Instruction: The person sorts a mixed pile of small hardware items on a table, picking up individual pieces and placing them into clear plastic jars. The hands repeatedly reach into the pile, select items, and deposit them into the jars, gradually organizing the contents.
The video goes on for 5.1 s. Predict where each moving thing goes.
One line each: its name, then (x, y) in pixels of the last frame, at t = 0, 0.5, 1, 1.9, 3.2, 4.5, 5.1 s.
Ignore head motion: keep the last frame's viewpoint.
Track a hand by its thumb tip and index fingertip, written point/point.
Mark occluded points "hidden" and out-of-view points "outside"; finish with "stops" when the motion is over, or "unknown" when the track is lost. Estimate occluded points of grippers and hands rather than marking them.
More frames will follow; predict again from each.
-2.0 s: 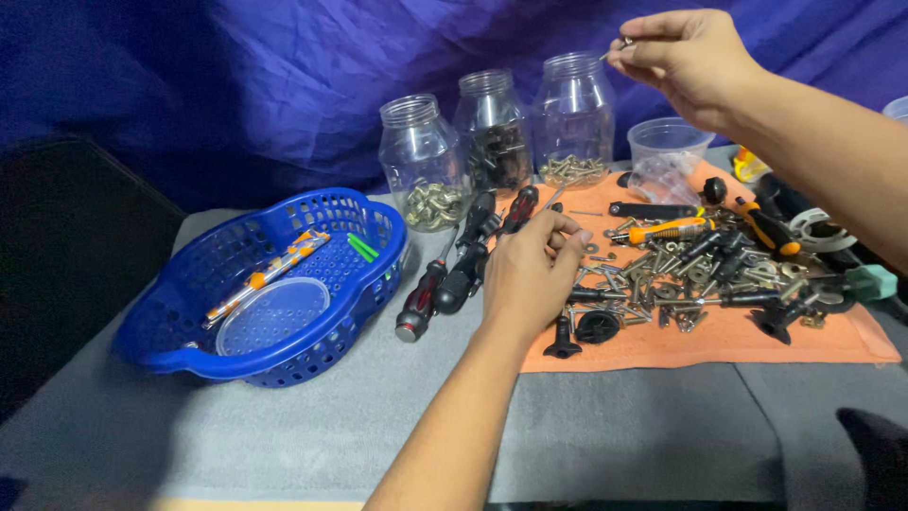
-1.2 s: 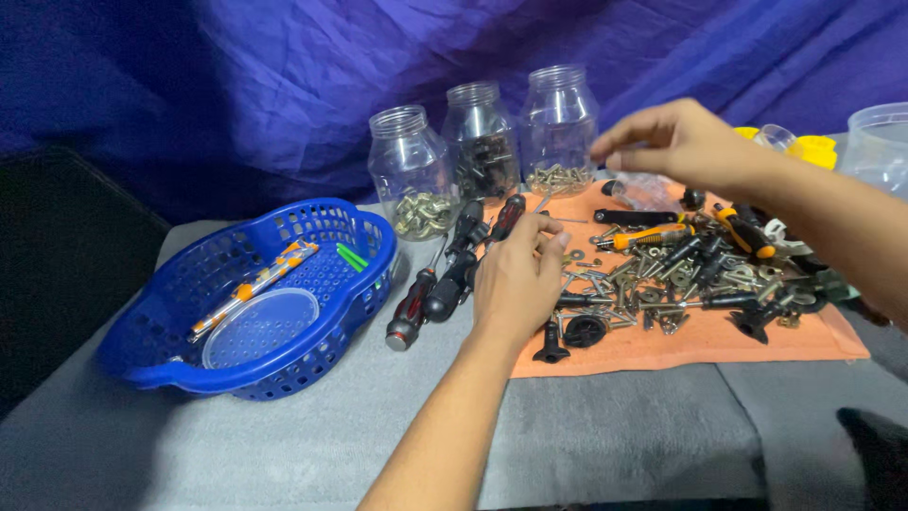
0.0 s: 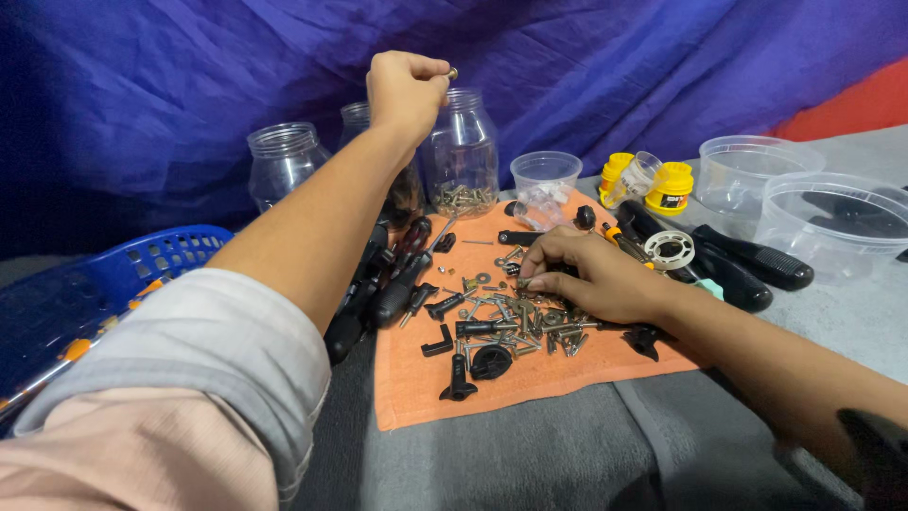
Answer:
small silver screw: (521, 284) (520, 283) (515, 278) (492, 109) hidden hidden hidden
thin silver screw: hidden hidden hidden hidden hidden (521, 255) (490, 210)
left hand: (440, 80)/(445, 67) (432, 86)/(438, 77) (461, 131)/(452, 105) (476, 287)/(487, 271) (498, 305)/(500, 286) (516, 254)/(517, 259) (483, 198)/(486, 211)
right hand: (533, 287)/(528, 278) (532, 288)/(524, 279) (534, 281)/(515, 268) (499, 111)/(496, 104) (550, 306)/(529, 293) (536, 263)/(524, 253) (548, 261)/(538, 251)

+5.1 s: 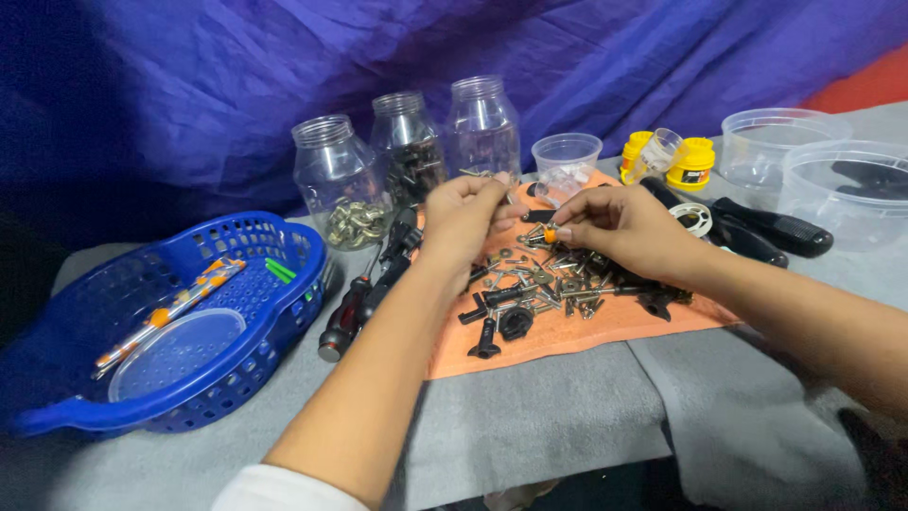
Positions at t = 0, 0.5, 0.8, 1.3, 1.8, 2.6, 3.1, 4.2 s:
thin silver screw: (511, 190) (477, 96) (445, 84) hidden hidden hidden hidden hidden
small silver screw: (553, 229) (554, 240) (545, 240) (548, 242) (540, 184) (478, 58) hidden hidden
left hand: (504, 179)/(507, 192) (472, 98)/(477, 103) (442, 73)/(444, 74) (467, 68)/(468, 70) (482, 171)/(474, 158) (511, 267)/(509, 267) (505, 270)/(505, 265) (535, 316)/(518, 310)
right hand: (565, 235)/(556, 227) (561, 245)/(555, 240) (557, 242)/(551, 240) (562, 242)/(555, 240) (558, 189)/(549, 182) (486, 57)/(481, 47) (527, 209)/(514, 202) (560, 298)/(557, 285)

